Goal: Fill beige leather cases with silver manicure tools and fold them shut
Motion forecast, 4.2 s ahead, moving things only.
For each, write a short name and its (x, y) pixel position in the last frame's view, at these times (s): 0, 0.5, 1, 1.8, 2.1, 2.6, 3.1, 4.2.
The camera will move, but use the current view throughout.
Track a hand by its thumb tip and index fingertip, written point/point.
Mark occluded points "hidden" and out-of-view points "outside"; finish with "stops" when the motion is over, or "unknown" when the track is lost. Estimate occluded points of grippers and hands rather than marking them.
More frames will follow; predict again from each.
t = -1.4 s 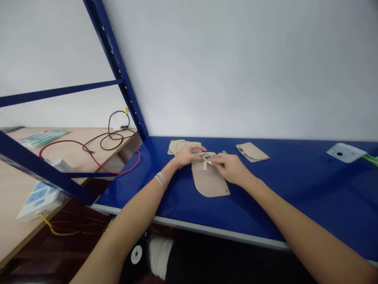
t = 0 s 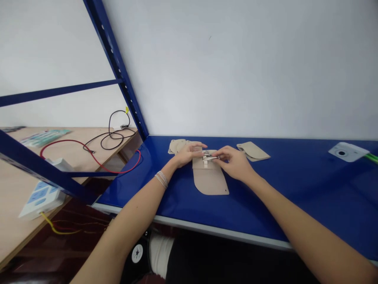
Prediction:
silver nail clipper: (210, 158) (208, 159) (207, 159) (206, 158) (206, 158) (205, 158) stops
right hand: (215, 159)/(213, 157) (209, 160)/(205, 158) (209, 162)/(202, 158) (210, 159)/(207, 158) (216, 153)/(216, 152) (218, 154)/(218, 151) (216, 156)/(216, 151) (216, 156)/(215, 151)

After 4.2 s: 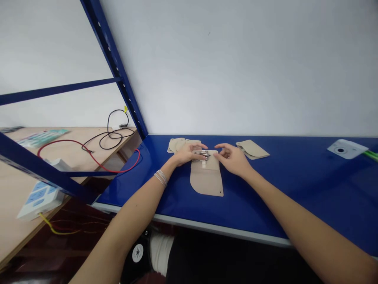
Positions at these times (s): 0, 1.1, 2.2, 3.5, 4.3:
beige leather manicure case: (206, 174) (209, 170) (214, 165) (220, 167) (219, 168)
flat silver nail file: hidden (224, 156) (226, 145) (218, 153) (215, 157)
right hand: (215, 155)/(214, 150) (227, 158)/(223, 157) (227, 148)/(225, 144) (219, 152)/(221, 145) (214, 157)/(216, 153)

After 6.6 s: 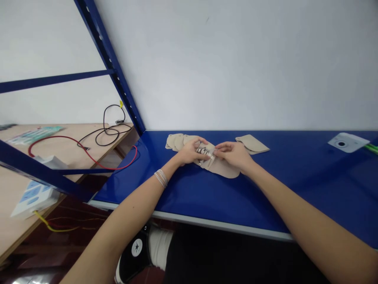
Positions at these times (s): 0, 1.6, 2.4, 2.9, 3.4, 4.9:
beige leather manicure case: (219, 163) (203, 154) (208, 164) (208, 165) (217, 153) (191, 131)
right hand: (214, 153)/(215, 150) (213, 147)/(213, 154) (211, 154)/(212, 156) (213, 152)/(213, 155) (222, 145)/(224, 145) (205, 154)/(204, 146)

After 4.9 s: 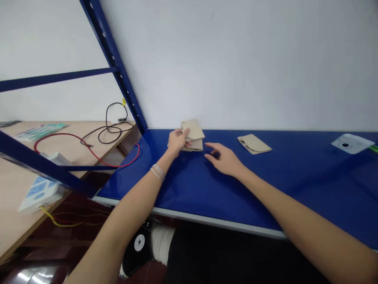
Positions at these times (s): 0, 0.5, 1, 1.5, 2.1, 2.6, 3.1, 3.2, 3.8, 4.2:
beige leather manicure case: (193, 130) (187, 137) (192, 142) (186, 141) (202, 143) (203, 140) (217, 136) stops
beige leather manicure case: (194, 145) (191, 150) (210, 175) (215, 175) (215, 175) (212, 176) (208, 164) (208, 163) (210, 157) (210, 154)
left hand: (189, 129)/(189, 134) (184, 132)/(184, 138) (189, 140)/(189, 140) (188, 143)/(190, 138) (189, 143)/(191, 138) (194, 139)/(195, 135) (203, 153)/(202, 157) (203, 154)/(202, 158) (199, 142)/(198, 148) (198, 138)/(200, 146)
right hand: (207, 153)/(205, 145) (201, 151)/(200, 153) (209, 165)/(213, 165) (191, 143)/(195, 141) (220, 143)/(225, 131) (199, 165)/(204, 159) (211, 153)/(213, 154) (211, 151)/(213, 152) (227, 153)/(223, 149) (214, 143)/(215, 144)

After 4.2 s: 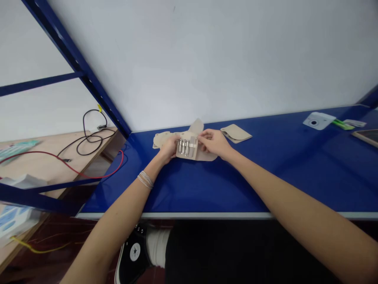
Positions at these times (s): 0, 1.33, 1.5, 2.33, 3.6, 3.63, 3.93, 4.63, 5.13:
beige leather manicure case: (197, 150) (203, 157) (204, 158) (206, 167) (203, 155) (203, 155) (202, 155) (203, 147) (205, 148)
flat silver nail file: (193, 147) (196, 156) (196, 158) (219, 150) hidden hidden hidden hidden hidden
silver nail clipper: (180, 146) (184, 149) (184, 149) (184, 160) (188, 147) (188, 147) (189, 148) (187, 144) (187, 144)
left hand: (182, 136)/(185, 143) (196, 156)/(192, 135) (197, 157)/(193, 136) (197, 161)/(200, 142) (198, 161)/(192, 133) (198, 161)/(193, 133) (197, 160)/(194, 139) (194, 156)/(192, 136) (192, 155)/(191, 137)
right hand: (197, 138)/(199, 139) (195, 146)/(197, 147) (195, 148)/(198, 150) (214, 136)/(216, 137) (193, 151)/(187, 145) (193, 151)/(187, 145) (193, 151)/(188, 148) (194, 150)/(187, 148) (194, 148)/(188, 148)

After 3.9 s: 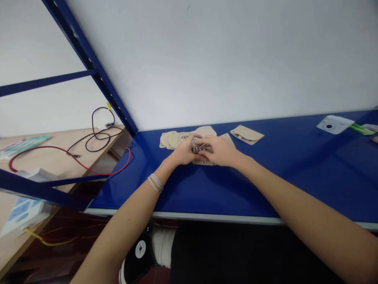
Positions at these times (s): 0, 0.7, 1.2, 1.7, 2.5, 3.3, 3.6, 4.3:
beige leather manicure case: (209, 155) (210, 148) (212, 148) (213, 150) (214, 156) (217, 157) stops
right hand: (202, 151)/(196, 148) (202, 150)/(195, 148) (202, 148)/(196, 148) (204, 149)/(199, 148) (201, 150)/(201, 148) (202, 146)/(204, 143) stops

